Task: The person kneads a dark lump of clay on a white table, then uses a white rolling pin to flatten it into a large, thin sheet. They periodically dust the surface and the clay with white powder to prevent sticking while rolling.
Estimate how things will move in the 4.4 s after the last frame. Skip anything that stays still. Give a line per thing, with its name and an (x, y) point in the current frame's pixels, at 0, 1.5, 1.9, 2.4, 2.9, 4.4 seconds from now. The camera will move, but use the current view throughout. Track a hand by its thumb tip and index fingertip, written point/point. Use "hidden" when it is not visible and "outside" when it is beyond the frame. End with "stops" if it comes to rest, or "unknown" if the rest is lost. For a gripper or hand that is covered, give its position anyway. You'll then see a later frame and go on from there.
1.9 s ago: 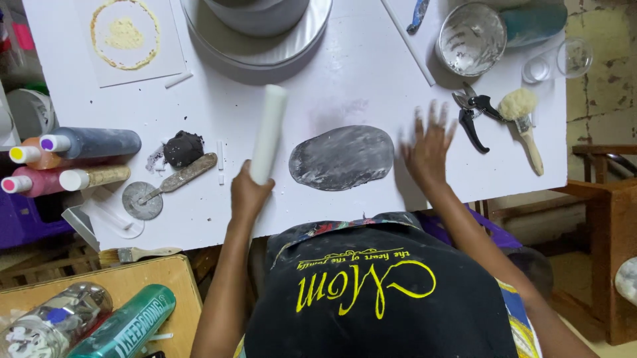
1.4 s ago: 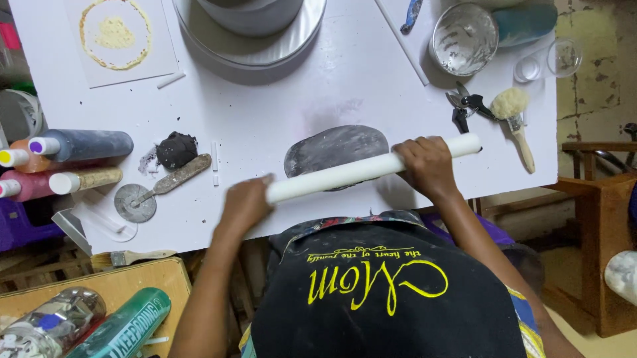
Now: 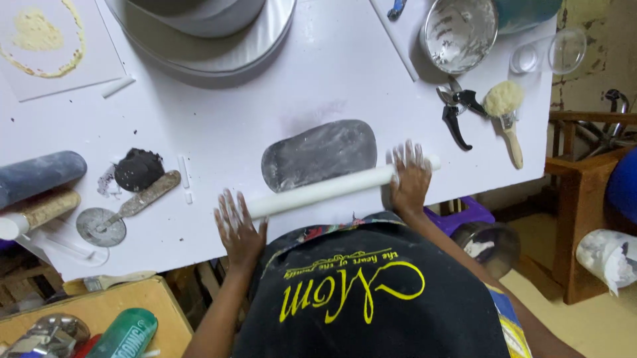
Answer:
white rolling pin: (331, 188) (322, 143) (338, 197) (324, 166) (323, 198) (307, 136)
left hand: (269, 216)/(241, 192) (231, 108)/(208, 96) (277, 234)/(264, 217) (227, 158)/(210, 152) (250, 190)/(236, 164) (202, 139)/(186, 123)
right hand: (391, 174)/(394, 148) (394, 85)/(394, 79) (397, 178)/(394, 155) (383, 119)/(385, 95) (378, 203)/(394, 187) (349, 39)/(353, 15)

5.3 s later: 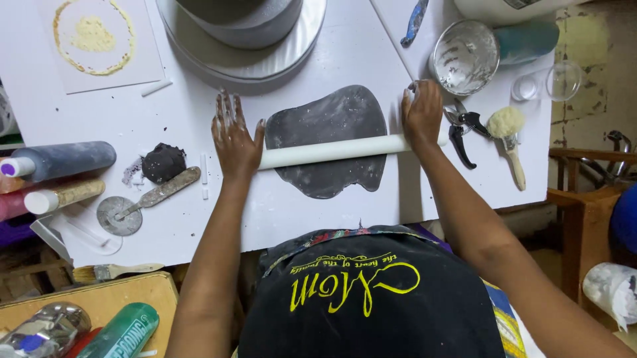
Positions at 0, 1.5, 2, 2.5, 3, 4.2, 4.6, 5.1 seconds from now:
white rolling pin: (334, 150) (226, 171) (233, 177) stops
dark clay sheet: (327, 139) (331, 149) (310, 162) (304, 168) (233, 176) (350, 125) (345, 137) (336, 151)
left hand: (263, 120)/(237, 96) (239, 249)/(220, 256) (294, 160)/(306, 136) (269, 174)/(285, 145) (177, 203)/(204, 165) (305, 130)/(299, 135) (329, 181)/(316, 177) (283, 200)/(274, 197)
right hand: (408, 90)/(414, 90) (369, 126)/(364, 121) (352, 113)/(347, 115) (434, 60)/(441, 58) (300, 198)/(284, 172) (412, 146)/(376, 142) (368, 179)/(369, 183) (384, 177)/(388, 181)

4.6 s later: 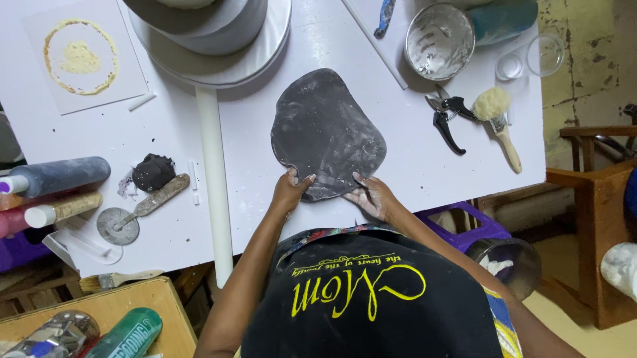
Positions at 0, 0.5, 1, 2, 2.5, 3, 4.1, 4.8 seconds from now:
white rolling pin: (215, 185) (215, 185) (211, 176) (308, 197) (322, 157) (323, 205) (313, 151) (326, 211)
dark clay sheet: (326, 134) (319, 149) (319, 149) (319, 149) (319, 149) (319, 149) (319, 149) (320, 136)
left hand: (315, 179)/(304, 177) (270, 201)/(262, 198) (229, 186)/(200, 178) (296, 200)/(303, 181) (285, 125)/(268, 105) (277, 221)/(257, 209) (264, 113)/(248, 95) (289, 246)/(276, 228)
right hand: (354, 174)/(356, 178) (370, 171)/(375, 174) (291, 145)/(296, 109) (375, 208)/(371, 195) (410, 113)/(422, 102) (391, 177)/(389, 153) (391, 100)/(395, 82) (348, 108)/(364, 100)

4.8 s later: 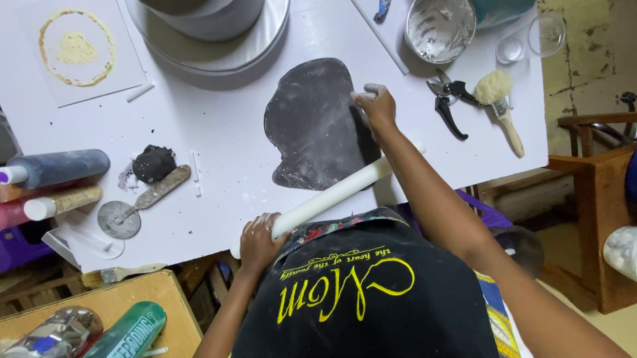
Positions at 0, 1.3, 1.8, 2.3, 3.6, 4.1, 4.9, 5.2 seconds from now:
white rolling pin: (328, 199) (317, 186) (300, 149) (298, 152) (317, 184) (304, 132) (300, 137) (292, 132)
dark clay sheet: (320, 124) (292, 135) stops
left hand: (291, 235)/(278, 217) (279, 220)/(263, 200) (221, 146)/(197, 136) (238, 146)/(211, 123) (256, 209)/(236, 188) (211, 109)/(187, 98) (221, 142)/(189, 131) (206, 132)/(186, 118)
right hand: (348, 94)/(364, 87) (369, 146)/(377, 149) (342, 77)/(352, 59) (366, 85)/(366, 60) (380, 170)/(381, 148) (378, 62)/(387, 41) (367, 72)/(363, 48) (353, 62)/(356, 34)

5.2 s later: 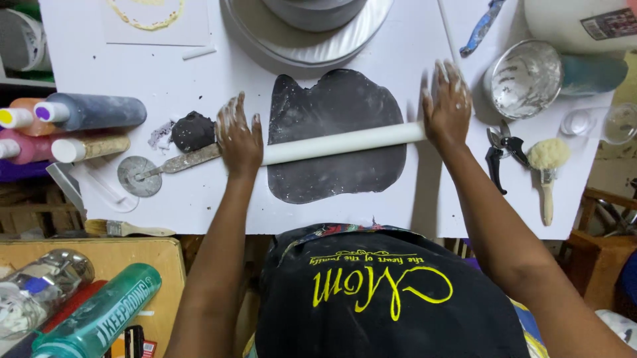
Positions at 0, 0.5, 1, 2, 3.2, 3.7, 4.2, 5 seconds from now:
white rolling pin: (342, 142) (348, 178) (333, 160) (342, 163) (347, 127) (345, 120) (338, 83) (342, 143)
left hand: (257, 117)/(239, 96) (272, 190)/(254, 182) (252, 150)/(239, 142) (281, 172)/(265, 150) (265, 120)/(249, 99) (264, 127)/(250, 97) (235, 55)/(234, 51) (262, 136)/(241, 127)
right hand: (427, 92)/(439, 64) (420, 154)/(419, 130) (405, 115)/(421, 88) (418, 153)/(424, 132) (430, 107)/(441, 86) (426, 104)/(434, 77) (430, 9)/outside (414, 101)/(423, 98)

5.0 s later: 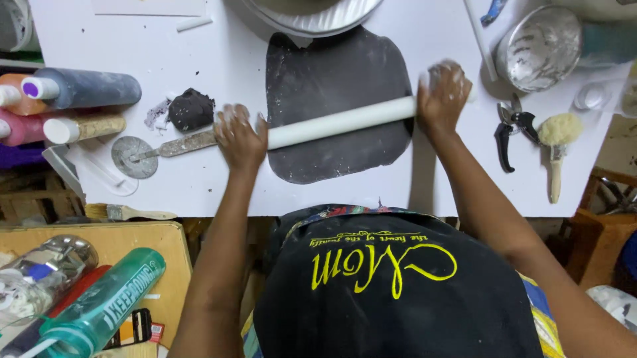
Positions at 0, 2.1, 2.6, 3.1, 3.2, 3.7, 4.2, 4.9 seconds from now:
white rolling pin: (344, 121) (369, 166) (357, 170) (350, 173) (354, 171) (268, 160) (237, 127) (236, 122)
small metal cup full of white powder: hidden hidden hidden hidden outside (529, 186) (543, 176) (543, 176)
left hand: (260, 115)/(238, 105) (297, 190)/(285, 168) (294, 196)/(283, 168) (308, 195)/(302, 173) (307, 196)/(302, 175) (254, 234)/(239, 227) (261, 177)/(245, 164) (282, 139)/(267, 131)

